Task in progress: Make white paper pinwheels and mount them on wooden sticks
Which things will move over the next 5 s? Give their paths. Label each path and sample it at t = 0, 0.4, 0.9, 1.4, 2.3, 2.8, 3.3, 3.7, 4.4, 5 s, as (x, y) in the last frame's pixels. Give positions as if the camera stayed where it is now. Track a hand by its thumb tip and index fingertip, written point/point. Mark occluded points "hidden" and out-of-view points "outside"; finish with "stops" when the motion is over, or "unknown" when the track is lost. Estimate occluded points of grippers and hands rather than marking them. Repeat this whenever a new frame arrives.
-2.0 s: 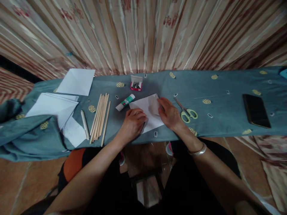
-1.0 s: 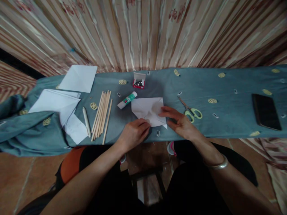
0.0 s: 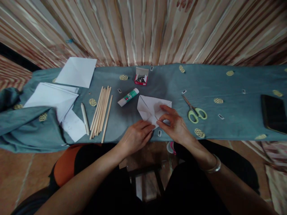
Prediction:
white paper pinwheel: (153, 112) (153, 112) (153, 112) (153, 112) (153, 112) (152, 108) (153, 109) (157, 114) (156, 118) (155, 117)
right hand: (158, 122)/(159, 124) (157, 121)/(159, 124) (157, 121)/(159, 123) (157, 121)/(159, 122) (159, 123)/(150, 117) (156, 123)/(149, 115) (160, 123)/(150, 116) (166, 108)/(164, 98) (171, 115)/(168, 115) (168, 127)/(161, 123)

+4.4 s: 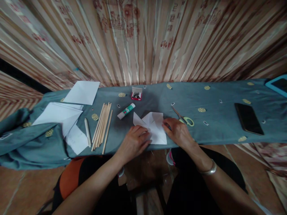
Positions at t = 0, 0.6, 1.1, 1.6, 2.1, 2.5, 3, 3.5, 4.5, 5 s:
left hand: (148, 140)/(150, 135) (150, 142)/(151, 140) (151, 143)/(152, 141) (151, 144)/(153, 141) (150, 143)/(153, 140) (150, 143)/(154, 140) (151, 143)/(154, 141) (150, 143)/(154, 140) (151, 142)/(153, 140) (144, 135)/(146, 135)
right hand: (164, 125)/(162, 125) (162, 136)/(156, 132) (156, 133)/(157, 134) (154, 132)/(155, 134) (154, 133)/(156, 134) (154, 133)/(155, 134) (154, 133)/(152, 131) (155, 134)/(149, 131) (161, 125)/(155, 118) (166, 123)/(164, 115)

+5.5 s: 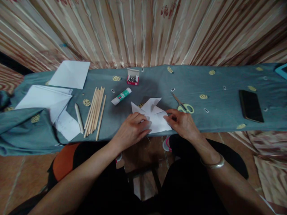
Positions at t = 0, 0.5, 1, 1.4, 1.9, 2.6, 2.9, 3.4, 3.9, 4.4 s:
left hand: (149, 130)/(149, 125) (151, 131)/(151, 130) (148, 132)/(150, 131) (149, 133)/(150, 132) (150, 135)/(155, 128) (150, 134)/(155, 129) (150, 135)/(154, 130) (150, 135)/(154, 131) (149, 133)/(153, 131) (138, 156)/(147, 148)
right hand: (166, 117)/(164, 115) (169, 117)/(161, 115) (164, 124)/(162, 124) (157, 120)/(157, 121) (155, 119)/(156, 122) (155, 119)/(156, 121) (155, 119)/(152, 119) (156, 123)/(148, 119) (155, 123)/(148, 118) (155, 123)/(148, 117)

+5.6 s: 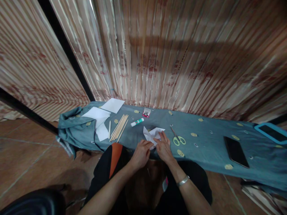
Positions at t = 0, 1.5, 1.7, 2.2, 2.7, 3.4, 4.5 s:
left hand: (148, 151)/(156, 147) (151, 147)/(156, 145) (152, 146)/(156, 145) (151, 145)/(156, 143) (151, 144)/(156, 143) (146, 137)/(145, 128) (154, 137)/(152, 136)

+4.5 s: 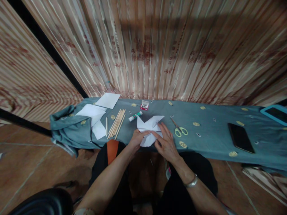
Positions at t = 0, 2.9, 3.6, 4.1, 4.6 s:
white paper pinwheel: (149, 130) (128, 112) (124, 111) stops
left hand: (153, 132)/(151, 130) (129, 113)/(125, 108) (124, 112)/(121, 109) stops
right hand: (158, 140)/(151, 132) (136, 134)/(134, 133) (144, 107)/(143, 107) stops

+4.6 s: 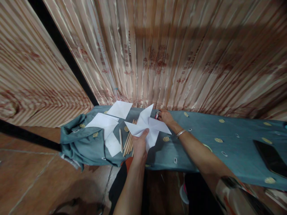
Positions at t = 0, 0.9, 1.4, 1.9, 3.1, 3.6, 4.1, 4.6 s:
white paper pinwheel: (148, 126) (153, 128) (157, 131) (160, 133) (163, 134) (168, 136) (173, 140) (173, 140)
small metal thumbtack: hidden (172, 137) hidden hidden hidden (188, 143) (178, 145) (178, 146)
left hand: (150, 128)/(144, 123) (156, 131)/(149, 124) (160, 134)/(153, 127) (164, 135)/(157, 128) (167, 137)/(161, 131) (170, 139)/(165, 134) (178, 144)/(173, 140) (179, 145)/(173, 141)
right hand: (159, 117)/(158, 118) (174, 142)/(171, 142) (174, 142)/(171, 143) (175, 141)/(173, 142) (176, 144)/(174, 145) (190, 144)/(189, 144) (180, 147)/(180, 148) (180, 147)/(180, 148)

